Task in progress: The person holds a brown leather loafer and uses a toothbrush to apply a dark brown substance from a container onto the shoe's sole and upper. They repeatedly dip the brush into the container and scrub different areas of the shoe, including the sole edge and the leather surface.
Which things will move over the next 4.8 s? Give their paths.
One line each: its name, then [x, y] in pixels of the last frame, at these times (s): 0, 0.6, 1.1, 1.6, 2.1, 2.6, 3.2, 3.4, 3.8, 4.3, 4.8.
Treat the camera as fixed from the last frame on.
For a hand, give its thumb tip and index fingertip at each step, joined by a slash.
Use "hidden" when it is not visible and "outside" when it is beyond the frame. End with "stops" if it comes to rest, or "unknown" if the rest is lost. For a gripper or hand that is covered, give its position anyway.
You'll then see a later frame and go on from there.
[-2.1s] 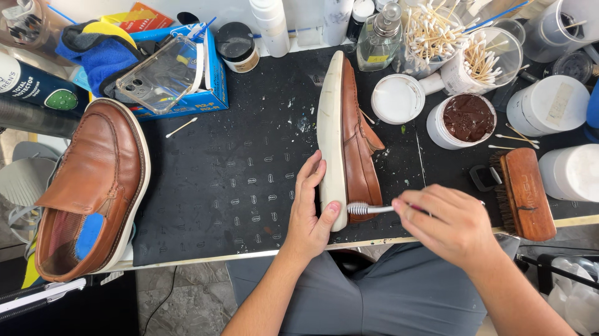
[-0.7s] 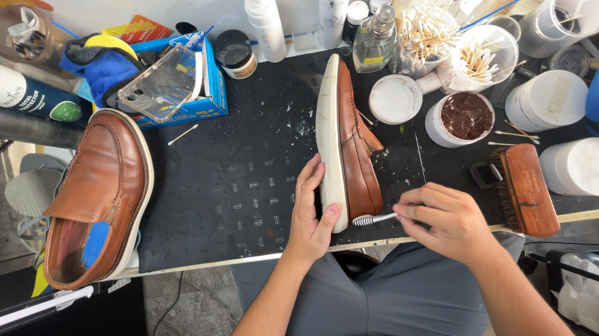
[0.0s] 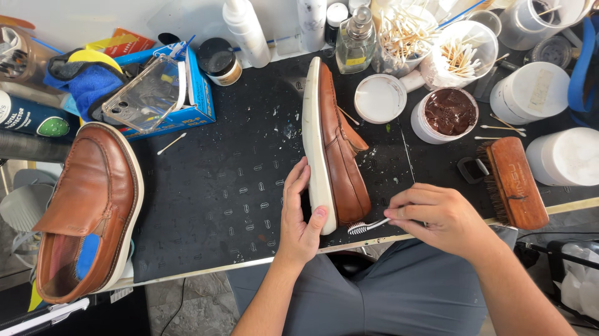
brown leather loafer with white sole: [334, 147] [333, 148] [331, 149] [321, 150] [342, 186] [334, 189] [328, 191] [341, 191] [343, 194] [308, 185] [289, 182]
pink and white toothbrush: [401, 218] [390, 212] [390, 210] [414, 183] [458, 219] [444, 197] [420, 198] [434, 202] [442, 234] [428, 187] [396, 173]
left hand: [324, 205]/[308, 166] [321, 205]/[307, 166] [321, 205]/[306, 166] [304, 203]/[291, 165] [373, 282]/[347, 233] [263, 210]/[233, 157] [277, 281]/[276, 258] [330, 294]/[335, 288] [273, 181]/[286, 116] [245, 221]/[194, 169] [227, 222]/[183, 187]
right hand: [391, 223]/[391, 215] [384, 211]/[382, 207] [384, 210]/[385, 206] [410, 188]/[417, 178] [435, 233]/[446, 208] [420, 217]/[441, 184] [407, 218]/[415, 183] [427, 219]/[434, 184] [411, 259]/[435, 214] [400, 190]/[395, 167] [379, 169]/[369, 153]

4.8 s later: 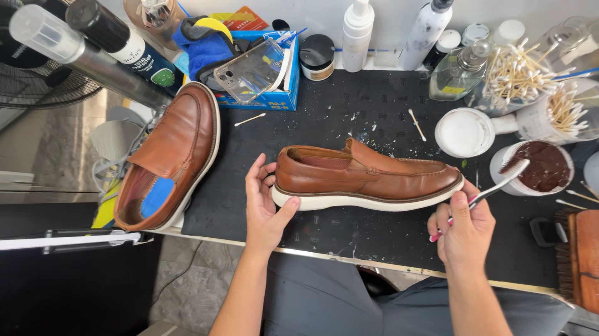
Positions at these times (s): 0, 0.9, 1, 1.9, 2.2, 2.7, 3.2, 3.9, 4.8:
brown leather loafer with white sole: [365, 177] [357, 159] [356, 157] [408, 218] [415, 219] [412, 223] [429, 220] [428, 218] [412, 216]
pink and white toothbrush: [479, 198] [487, 175] [537, 188] [507, 235] [596, 203] outside [537, 227] [505, 215] [471, 212]
left hand: [298, 198]/[263, 155] [316, 204]/[267, 144] [311, 202]/[289, 136] [406, 194]/[381, 154] [410, 235]/[384, 178] [409, 259]/[383, 201] [420, 227]/[417, 171] [427, 237]/[422, 176] [402, 237]/[429, 183]
right hand: [461, 189]/[452, 171] [475, 175]/[478, 160] [518, 191]/[526, 175] [495, 244]/[506, 229] [592, 221]/outside outside [536, 243]/[541, 224] [507, 229]/[511, 219] [494, 216]/[478, 201]

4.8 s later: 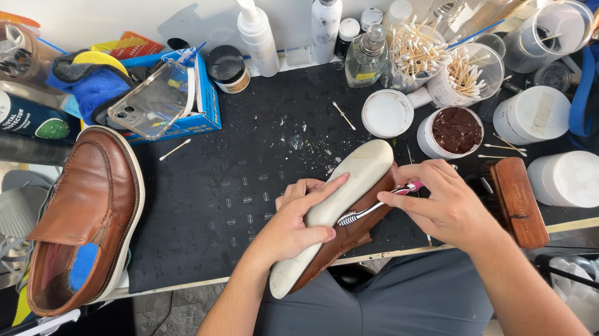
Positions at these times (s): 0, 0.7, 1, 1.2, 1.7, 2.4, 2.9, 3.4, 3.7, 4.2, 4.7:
brown leather loafer with white sole: [337, 218] [340, 221] [341, 219] [339, 219] [333, 219] [335, 218] [336, 217] [340, 218] [315, 220] [311, 221] [310, 222]
pink and white toothbrush: [386, 202] [502, 136] [507, 144] [511, 144] [404, 194] [408, 205] [419, 202] [401, 215] [423, 201] [422, 191] [429, 189]
left hand: [332, 242]/[346, 182] [331, 243]/[341, 182] [333, 242]/[342, 181] [332, 240]/[341, 179] [329, 240]/[336, 181] [331, 241]/[335, 181] [329, 241]/[333, 180] [331, 238]/[335, 179] [295, 236]/[331, 184] [289, 241]/[329, 190] [288, 242]/[328, 190]
right hand: [407, 200]/[388, 191] [512, 150]/[511, 143] [511, 154]/[513, 148] [509, 158]/[511, 146] [409, 201]/[402, 187] [408, 214]/[410, 201] [419, 215]/[424, 204] [406, 215]/[412, 207] [428, 208]/[427, 195] [413, 196]/[413, 190] [432, 192]/[430, 184]

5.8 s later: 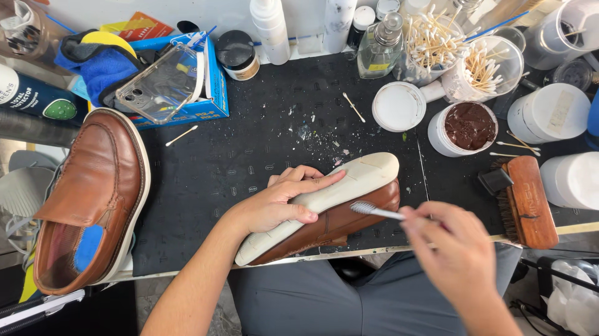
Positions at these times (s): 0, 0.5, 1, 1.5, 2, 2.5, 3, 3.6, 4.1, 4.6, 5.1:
pink and white toothbrush: [402, 217] [409, 227] [423, 213] [417, 216] [394, 220] [394, 219] [367, 231] [407, 215] [504, 167] [507, 158] [427, 208]
left hand: [313, 226]/[341, 178] [316, 219]/[337, 179] [316, 220]/[335, 177] [315, 218]/[333, 175] [315, 216]/[332, 172] [317, 212]/[334, 172] [317, 213]/[333, 174] [314, 213]/[333, 172] [314, 210]/[331, 168] [316, 212]/[332, 169] [314, 215]/[330, 168]
right hand: [406, 225]/[406, 211] [406, 234]/[412, 229] [423, 222]/[429, 210] [417, 222]/[424, 211] [392, 228]/[398, 214] [394, 230]/[399, 216] [364, 241]/[368, 228] [405, 223]/[411, 211] [502, 177]/[510, 170] [505, 169]/[512, 161] [426, 217]/[431, 202]

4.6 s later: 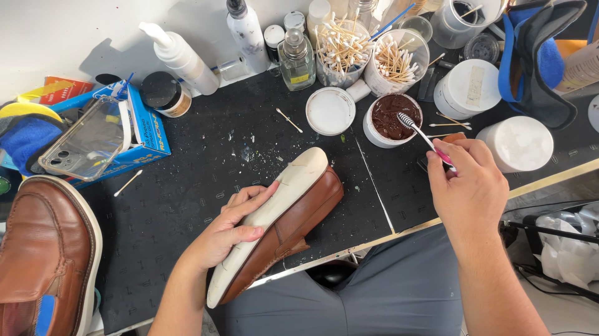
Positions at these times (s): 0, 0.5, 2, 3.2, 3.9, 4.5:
pink and white toothbrush: [431, 144] [367, 207] [341, 221] [373, 170] [351, 236] [357, 210]
left hand: [260, 235]/[277, 187] [259, 239]/[274, 186] [259, 238]/[275, 187] [259, 238]/[268, 176] stops
right hand: [431, 154]/[436, 145] [367, 216]/[369, 201] [345, 219]/[348, 207] [379, 174]/[362, 167] [351, 240]/[353, 226] [355, 220]/[358, 207]

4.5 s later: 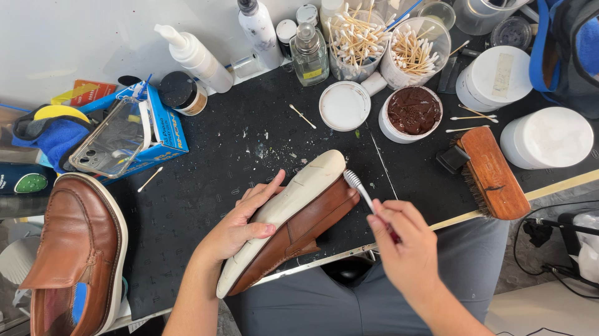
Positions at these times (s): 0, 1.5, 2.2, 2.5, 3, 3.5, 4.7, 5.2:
pink and white toothbrush: [373, 207] [388, 195] [371, 222] [368, 224] [384, 204] [372, 228] [348, 244] [367, 224]
left hand: [275, 231]/[282, 173] [274, 234]/[286, 174] [276, 234]/[283, 173] [277, 234]/[285, 171] [276, 234]/[284, 173] [278, 227]/[275, 168] [276, 221]/[271, 157] [278, 221]/[268, 164]
right hand: [371, 217]/[374, 204] [387, 202]/[384, 195] [369, 232]/[371, 221] [370, 228]/[374, 216] [379, 220]/[381, 209] [371, 238]/[374, 226] [352, 250]/[355, 237] [352, 244]/[354, 238]

